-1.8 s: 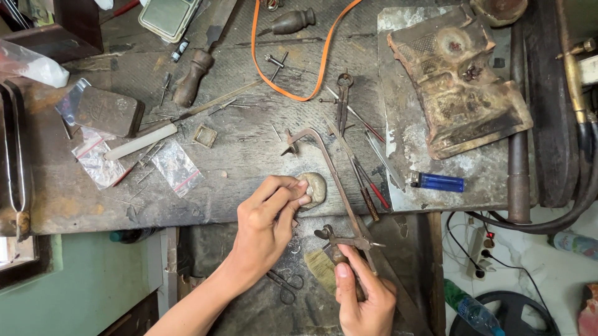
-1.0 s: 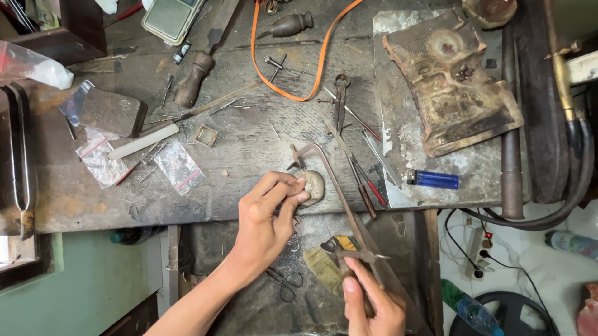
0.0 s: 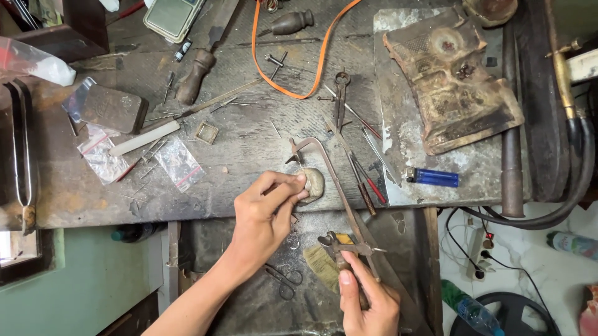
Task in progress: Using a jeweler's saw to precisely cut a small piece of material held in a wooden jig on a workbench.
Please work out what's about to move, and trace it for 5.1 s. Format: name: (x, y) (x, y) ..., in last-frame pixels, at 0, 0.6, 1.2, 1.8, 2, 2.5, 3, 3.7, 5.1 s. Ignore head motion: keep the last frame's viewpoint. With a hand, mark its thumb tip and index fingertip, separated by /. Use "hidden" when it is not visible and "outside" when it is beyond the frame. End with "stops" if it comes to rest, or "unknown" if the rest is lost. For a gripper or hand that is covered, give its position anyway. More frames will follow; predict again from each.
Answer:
jeweler's saw: (345, 203) (340, 192) (341, 192) (341, 192) (349, 212) (349, 212) (346, 209) (347, 208) (332, 176)
right hand: (345, 275)/(343, 253) (339, 267)/(340, 242) (338, 269)/(339, 243) (338, 266)/(339, 241) (345, 284)/(344, 261) (346, 282)/(345, 260) (342, 281)/(341, 258) (342, 278)/(341, 256) (334, 251)/(334, 228)

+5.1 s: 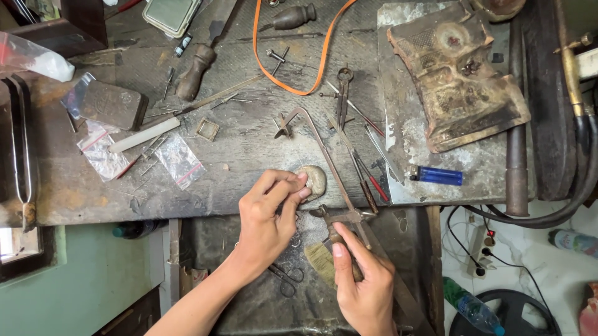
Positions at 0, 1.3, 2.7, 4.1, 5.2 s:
jeweler's saw: (335, 174) (336, 178) (343, 188) (353, 203) (345, 198)
right hand: (337, 249)/(337, 226) (337, 254)/(336, 231) (340, 264)/(341, 240) (347, 278)/(348, 254) (340, 274)/(340, 249)

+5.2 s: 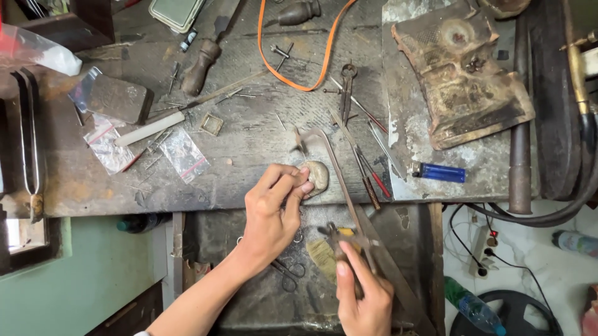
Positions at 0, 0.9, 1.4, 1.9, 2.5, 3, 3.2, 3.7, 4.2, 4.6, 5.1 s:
jeweler's saw: (347, 194) (352, 202) (345, 187) (348, 198) (346, 199) (349, 208) (347, 207) (381, 199) (411, 125) (399, 105) (403, 106)
small silver ring: hidden hidden hidden hidden hidden hidden (304, 178) (305, 182) (303, 204) (300, 207) (306, 206)
left hand: (305, 181)/(305, 186) (300, 183)/(304, 187) (303, 182)/(304, 187) (302, 182)/(304, 187) (303, 181)/(303, 190) (303, 181)/(300, 191) (303, 182)/(303, 189) (305, 183)/(303, 181) (300, 214)/(298, 185) (292, 215)/(291, 191) (296, 212)/(297, 196)
right hand: (341, 268)/(341, 244) (351, 276)/(349, 251) (337, 261)/(339, 236) (342, 271)/(343, 248) (339, 270)/(340, 249) (338, 273)/(341, 254) (338, 274)/(339, 254) (353, 278)/(356, 252) (324, 228)/(344, 193) (308, 216)/(331, 177) (317, 214)/(337, 178)

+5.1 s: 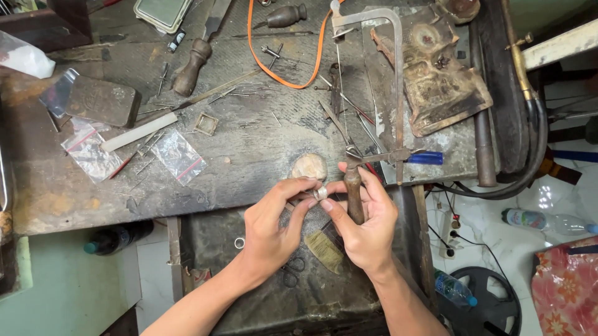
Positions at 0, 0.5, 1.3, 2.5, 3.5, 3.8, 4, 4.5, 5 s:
jeweler's saw: (399, 95) (420, 97) (421, 165) (374, 181) (321, 204) (333, 197) (323, 203) (358, 190) (378, 176)
small silver ring: (320, 192) (319, 197) (270, 177) (270, 177) (270, 177) (270, 177) (270, 177) (270, 177) (303, 170)
white wax stick: (140, 133) (140, 133) (140, 133) (145, 127) (238, 177) (274, 222) (276, 231) (160, 143) (152, 145)
left hand: (312, 198)/(313, 182) (319, 200)/(318, 186) (277, 202)/(275, 200) (141, 130)/(136, 128) (238, 188)/(240, 170) (263, 213)/(282, 205) (276, 219)/(293, 210) (165, 143)/(162, 133) (302, 174)/(305, 165)
right hand: (326, 201)/(343, 166) (338, 192)/(359, 161) (349, 239)/(367, 211) (346, 259)/(375, 221) (323, 269)/(336, 245) (327, 262)/(343, 240) (324, 263)/(338, 241) (342, 258)/(360, 235) (354, 255)/(372, 220)

